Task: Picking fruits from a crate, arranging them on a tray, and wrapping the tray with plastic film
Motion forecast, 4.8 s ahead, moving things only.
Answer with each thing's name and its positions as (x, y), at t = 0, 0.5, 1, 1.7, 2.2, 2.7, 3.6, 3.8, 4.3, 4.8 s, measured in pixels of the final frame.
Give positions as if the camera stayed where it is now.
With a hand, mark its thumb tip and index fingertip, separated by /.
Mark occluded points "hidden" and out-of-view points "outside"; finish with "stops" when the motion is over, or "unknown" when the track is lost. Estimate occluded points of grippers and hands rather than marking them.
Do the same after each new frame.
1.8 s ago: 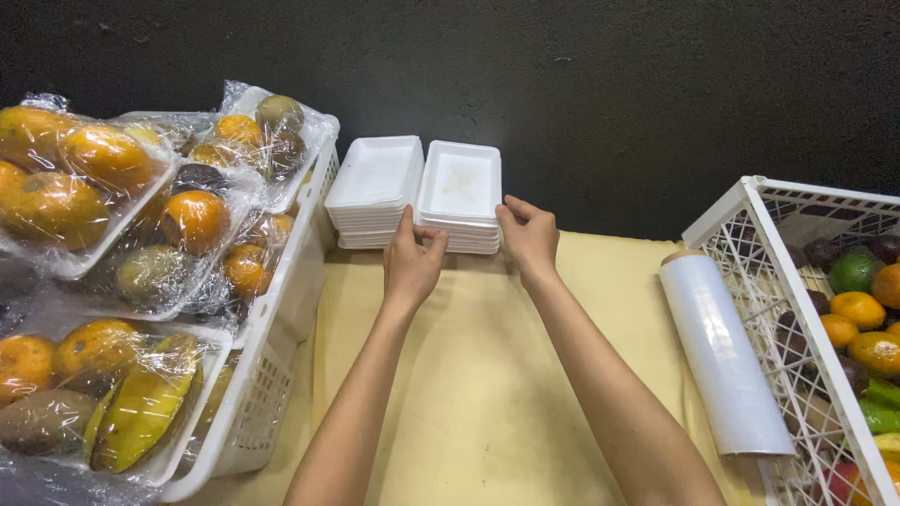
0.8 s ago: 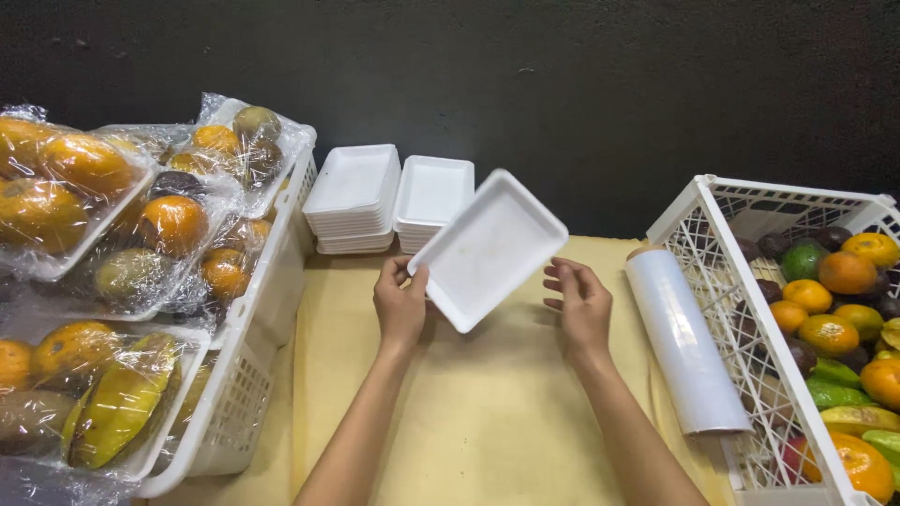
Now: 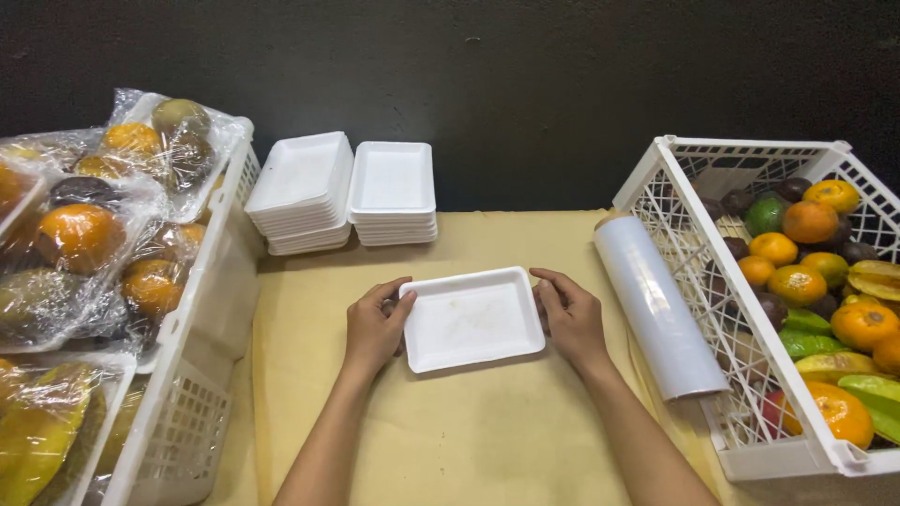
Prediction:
white foam tray: (472, 319) (470, 319) (465, 326) (473, 341) stops
orange tangerine: (865, 325) (865, 325) (865, 325) (865, 325) (865, 325) (865, 325) (865, 325) (872, 326) (861, 281) (714, 301)
left hand: (414, 297)/(412, 281) (407, 297)/(403, 279) (407, 304)/(405, 286) (410, 313)/(412, 297) (412, 315)/(414, 299) (405, 298)/(404, 288) (585, 361)/(594, 352) (629, 363)/(640, 355) (667, 351)/(675, 333) (690, 355)/(697, 276)
right hand: (545, 285)/(532, 273) (533, 301)/(528, 277) (531, 302)/(523, 288) (533, 303)/(525, 292) (546, 303)/(539, 290) (659, 374)/(646, 355) (898, 308)/outside (860, 345)/(871, 301) (855, 300)/(872, 236) (770, 275)/(721, 245)

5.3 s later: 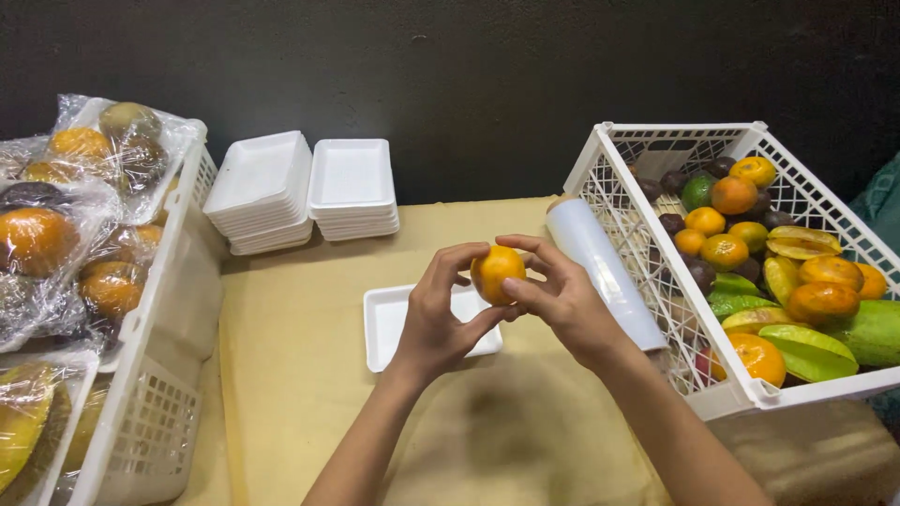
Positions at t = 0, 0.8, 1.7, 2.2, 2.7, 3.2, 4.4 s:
orange tangerine: (498, 274) (463, 294) stops
green starfruit: (807, 351) (807, 351) (807, 351) (807, 351) (814, 348) (776, 281) (380, 312)
left hand: (512, 308)/(487, 251) (446, 314)/(452, 278) (579, 305)/(590, 277) (672, 306)/(684, 285) (662, 306)/(674, 292) (677, 309)/(691, 280) (372, 312)/(369, 302)
right hand: (507, 280)/(502, 239) (462, 322)/(460, 272) (714, 295)/(721, 240) (812, 328)/(811, 278) (804, 362)/(796, 323) (787, 297)/(799, 254) (386, 306)/(390, 287)

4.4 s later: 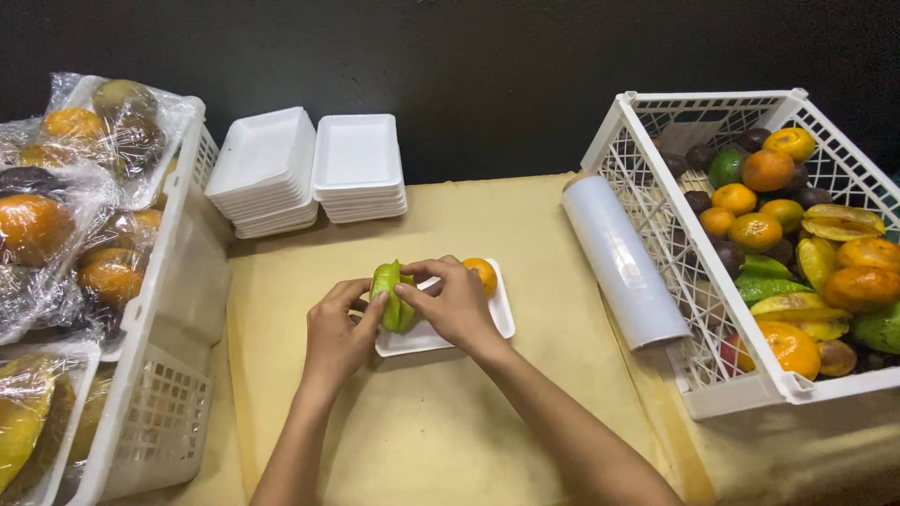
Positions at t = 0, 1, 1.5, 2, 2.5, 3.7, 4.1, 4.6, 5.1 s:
dark purple passion fruit: (674, 164) (674, 164) (674, 164) (674, 164) (674, 164) (689, 156) (648, 131) (439, 248) (425, 278)
left hand: (384, 296)/(381, 286) (382, 308)/(378, 276) (381, 306)/(376, 279) (382, 308)/(376, 274) (417, 296)/(419, 263) (554, 265)/(561, 245) (500, 251)/(500, 221) (407, 269)/(404, 238) (407, 293)/(408, 254)
right hand: (399, 290)/(403, 270) (413, 317)/(415, 280) (413, 330)/(416, 275) (468, 341)/(454, 294) (765, 165)/(752, 119) (692, 173)/(698, 149) (646, 144)/(648, 103) (440, 273)/(424, 219) (429, 301)/(418, 262)

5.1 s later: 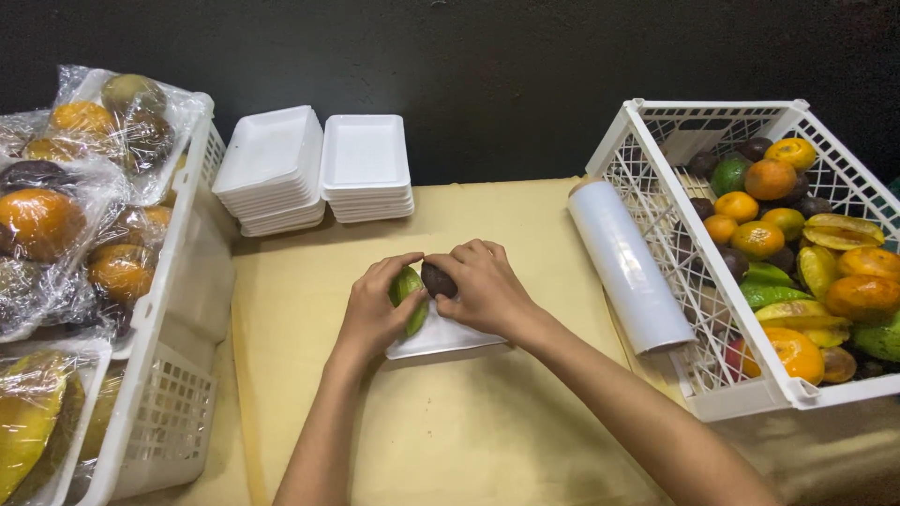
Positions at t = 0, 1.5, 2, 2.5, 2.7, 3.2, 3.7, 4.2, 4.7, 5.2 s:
greenish-orange tangerine: (758, 239) (758, 239) (758, 239) (757, 241) (758, 241) (789, 197) (611, 266) (473, 299) (447, 320) (451, 322)
left hand: (421, 293)/(422, 253) (553, 312)/(562, 286) (652, 328)/(665, 301) (654, 329)/(661, 300) (661, 349)/(671, 322) (662, 335)/(672, 303) (593, 287)/(597, 234) (464, 321)/(468, 280) (432, 322)/(437, 299) (437, 331)/(441, 313)
right hand: (442, 301)/(431, 262) (784, 181)/(773, 141) (786, 222)/(796, 189) (756, 261)/(752, 226) (750, 268)/(756, 229) (763, 225)/(795, 170) (592, 301)/(618, 230) (479, 309)/(469, 271) (452, 342)/(445, 320) (518, 301)/(511, 280)

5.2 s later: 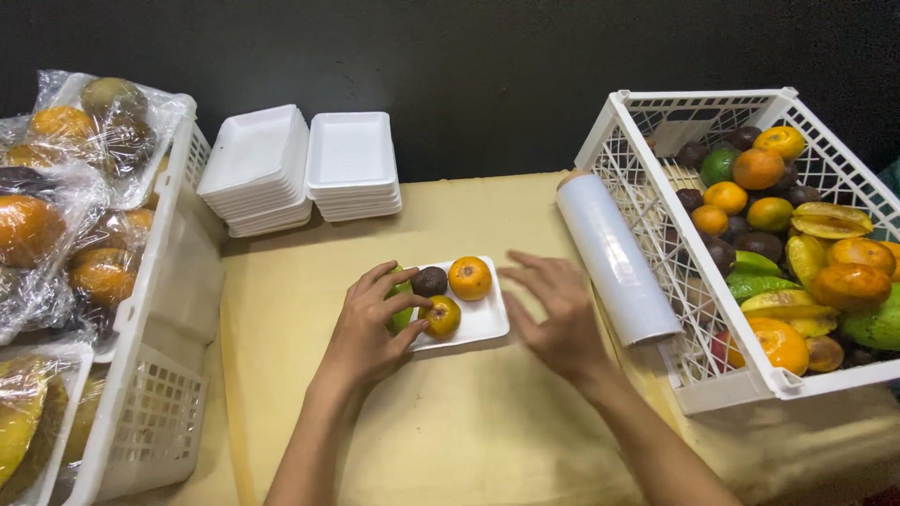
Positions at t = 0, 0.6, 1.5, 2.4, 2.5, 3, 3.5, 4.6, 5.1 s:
roll of plastic film: (617, 257) (605, 258) (576, 256) (530, 238) (534, 239) (530, 244) (542, 238) (554, 242) (560, 240)
left hand: (426, 326)/(429, 308) (528, 320)/(535, 286) (608, 316)/(543, 250) (514, 264)/(499, 228) (514, 264)/(501, 235) (498, 255)/(495, 252) (490, 261)/(492, 267) (539, 296)/(517, 282) (530, 307)/(527, 298)
right hand: (504, 293)/(497, 273) (603, 271)/(619, 235) (598, 258)/(599, 229) (539, 264)/(550, 203) (542, 273)/(556, 209) (535, 290)/(564, 215) (534, 289)/(566, 213) (566, 261)/(571, 205) (574, 253)/(569, 208)

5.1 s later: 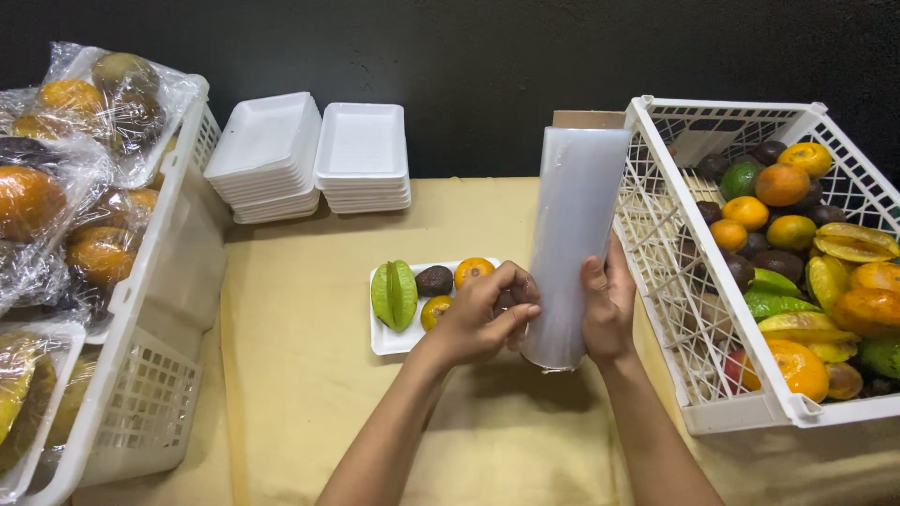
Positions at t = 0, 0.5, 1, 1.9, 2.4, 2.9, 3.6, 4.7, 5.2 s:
roll of plastic film: (572, 243) (580, 237) (575, 251) (566, 266) (565, 275) (555, 288) (566, 286) stops
left hand: (536, 311)/(534, 301) (542, 298)/(527, 311) (513, 288)/(528, 232) (447, 285)/(445, 220) (408, 303)/(405, 240) (391, 307)/(388, 243) (363, 316)/(362, 257) (360, 331)/(364, 285) (334, 319)/(338, 284)
right hand: (586, 257)/(583, 210) (581, 265)/(609, 201) (580, 274)/(611, 191) (568, 271)/(590, 193) (539, 273)/(586, 211) (536, 281)/(562, 227) (551, 284)/(574, 238) (559, 270)/(568, 237) (555, 269)/(568, 219)

